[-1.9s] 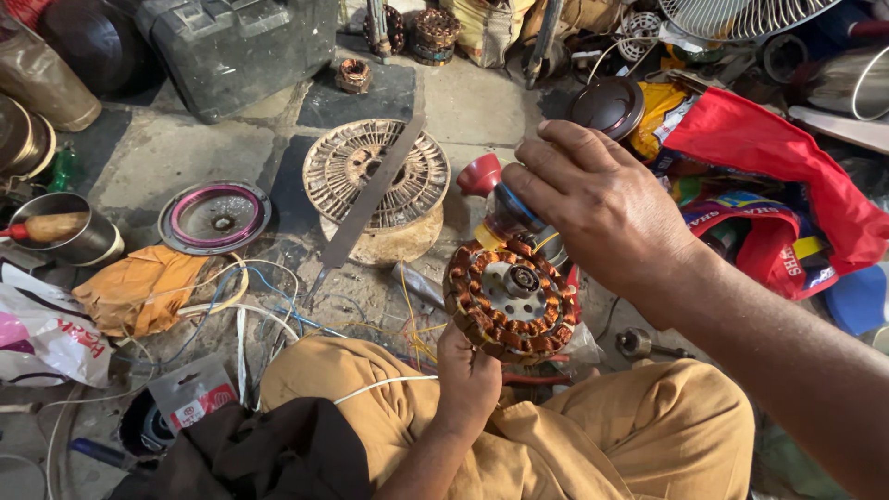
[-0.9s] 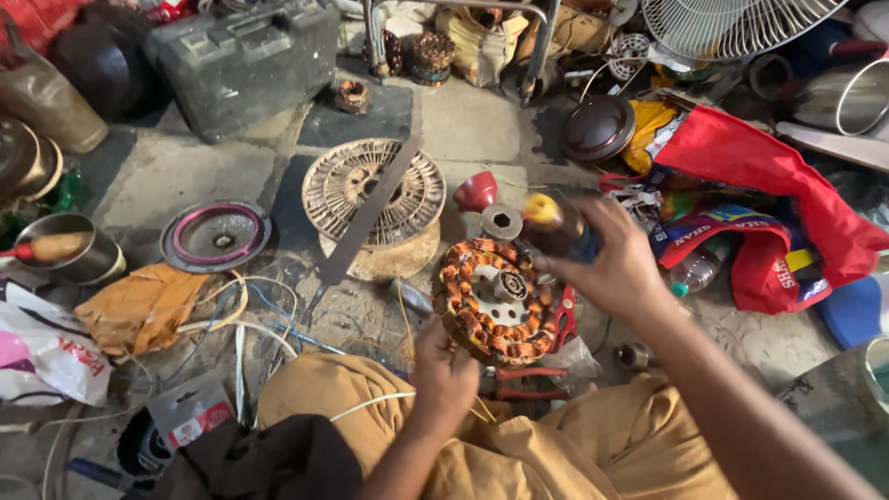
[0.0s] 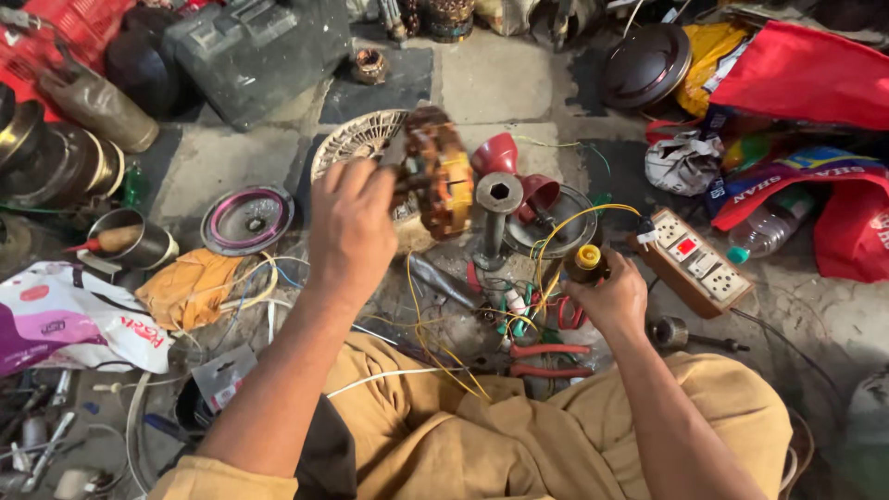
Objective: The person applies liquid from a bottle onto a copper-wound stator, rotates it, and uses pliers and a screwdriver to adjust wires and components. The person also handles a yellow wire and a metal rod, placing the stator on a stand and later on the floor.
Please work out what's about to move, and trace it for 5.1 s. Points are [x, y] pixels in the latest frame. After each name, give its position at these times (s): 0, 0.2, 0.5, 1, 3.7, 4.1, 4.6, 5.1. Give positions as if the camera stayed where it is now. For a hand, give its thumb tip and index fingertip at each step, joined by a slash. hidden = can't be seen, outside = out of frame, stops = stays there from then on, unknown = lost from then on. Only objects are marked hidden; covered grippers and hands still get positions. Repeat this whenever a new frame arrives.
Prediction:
copper-wound stator: [436, 174] [494, 175] [510, 185] [513, 188] [275, 139] stops
small bottle with yellow nozzle: [588, 267] [599, 265] [613, 252] [611, 251] hidden [626, 268] [623, 278] [486, 308]
left hand: [382, 201]/[395, 175] [450, 171]/[460, 164] [487, 164]/[483, 156] [486, 167]/[487, 161] [243, 153]/[228, 135] [270, 273]/[259, 254] [517, 324]/[519, 291] [510, 328]/[484, 293]
right hand: [561, 282]/[597, 242] [572, 279]/[607, 247] [583, 265]/[620, 238] [585, 264]/[624, 239] [587, 247]/[616, 231] [599, 284]/[637, 258] [592, 296]/[634, 255] [596, 339]/[582, 307]

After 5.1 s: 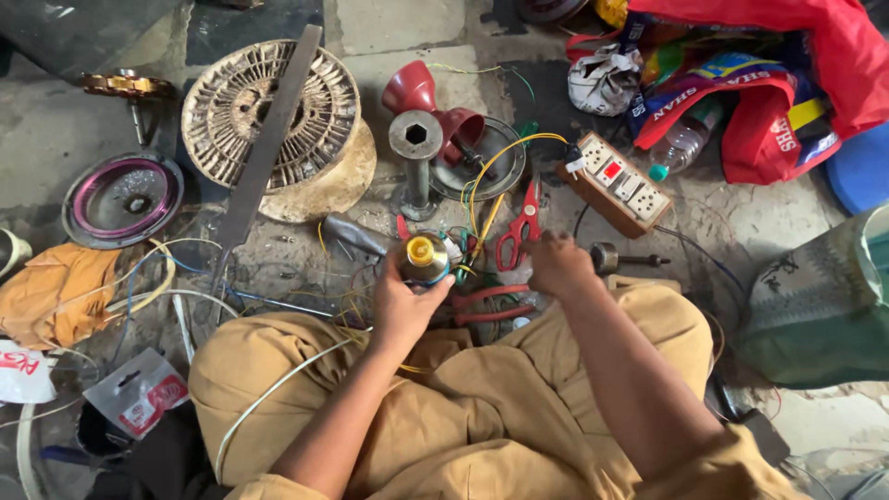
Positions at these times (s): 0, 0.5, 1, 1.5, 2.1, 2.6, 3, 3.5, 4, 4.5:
small bottle with yellow nozzle: [422, 261] [435, 264] [423, 274] [425, 259] [425, 264] [410, 272] [410, 286] [408, 284] [401, 295] [406, 289]
small white plastic sheet: [522, 275] [487, 211] [427, 242] [461, 212] [413, 238] [409, 252] [417, 271] [413, 280] stops
left hand: [450, 278]/[418, 245] [455, 284]/[426, 242] [450, 285]/[424, 246] [447, 276]/[412, 235] [443, 272]/[411, 235] [434, 283]/[412, 236] [429, 307]/[412, 248] [416, 295]/[408, 268] [417, 298]/[404, 274] [426, 297]/[412, 270]
right hand: [535, 273]/[519, 244] [508, 223]/[512, 187] [438, 267]/[445, 223] [492, 214]/[497, 193] [439, 263]/[431, 227] [420, 276]/[419, 246] [401, 288]/[411, 252] [408, 288]/[402, 260] [543, 235]/[542, 223] [503, 309]/[514, 295]

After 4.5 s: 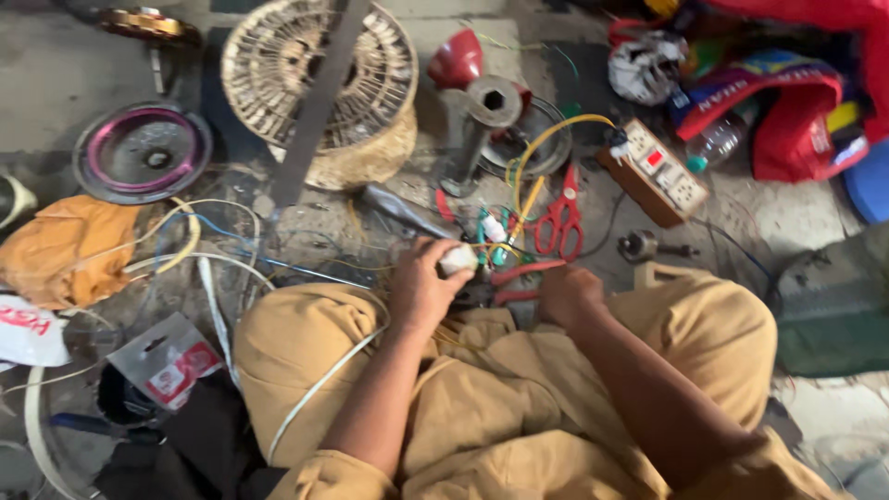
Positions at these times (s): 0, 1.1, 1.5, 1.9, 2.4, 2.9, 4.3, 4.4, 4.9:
small bottle with yellow nozzle: [451, 264] [452, 268] [448, 270] [449, 259] [452, 253] [459, 263] [438, 232] [439, 232] [413, 219]
small white plastic sheet: [458, 258] [458, 259] [453, 262] [458, 249] [471, 240] [479, 259] [461, 222] [461, 224] [457, 205]
left hand: [471, 273]/[458, 245] [460, 269]/[455, 244] [455, 267]/[454, 246] [470, 278]/[434, 219] [476, 262]/[459, 222] [475, 277]/[456, 241] [453, 243]/[437, 217] [453, 241]/[437, 220] [431, 221]/[406, 191]
right hand: [538, 290]/[547, 277] [462, 274]/[450, 247] [475, 277]/[454, 248] [459, 252]/[452, 222] [469, 266]/[465, 222] [478, 229]/[478, 223] [498, 214]/[499, 204] [502, 233]/[507, 220] [484, 235]/[492, 220]

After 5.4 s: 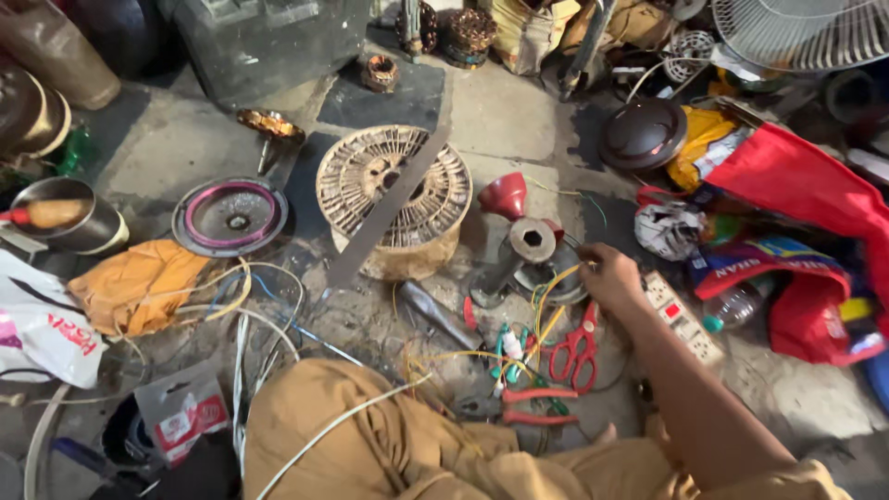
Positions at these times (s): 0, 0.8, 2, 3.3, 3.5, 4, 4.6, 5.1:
small bottle with yellow nozzle: [289, 414] outside outside outside outside outside outside hidden
small white plastic sheet: [313, 407] outside outside outside hidden hidden hidden hidden
rod with two red fan canopies: [517, 208] hidden hidden [141, 164] stops
round silver fan motor cover: [556, 271] [556, 271] [544, 265] [536, 383] [561, 374] [578, 364] [426, 254] [213, 192]

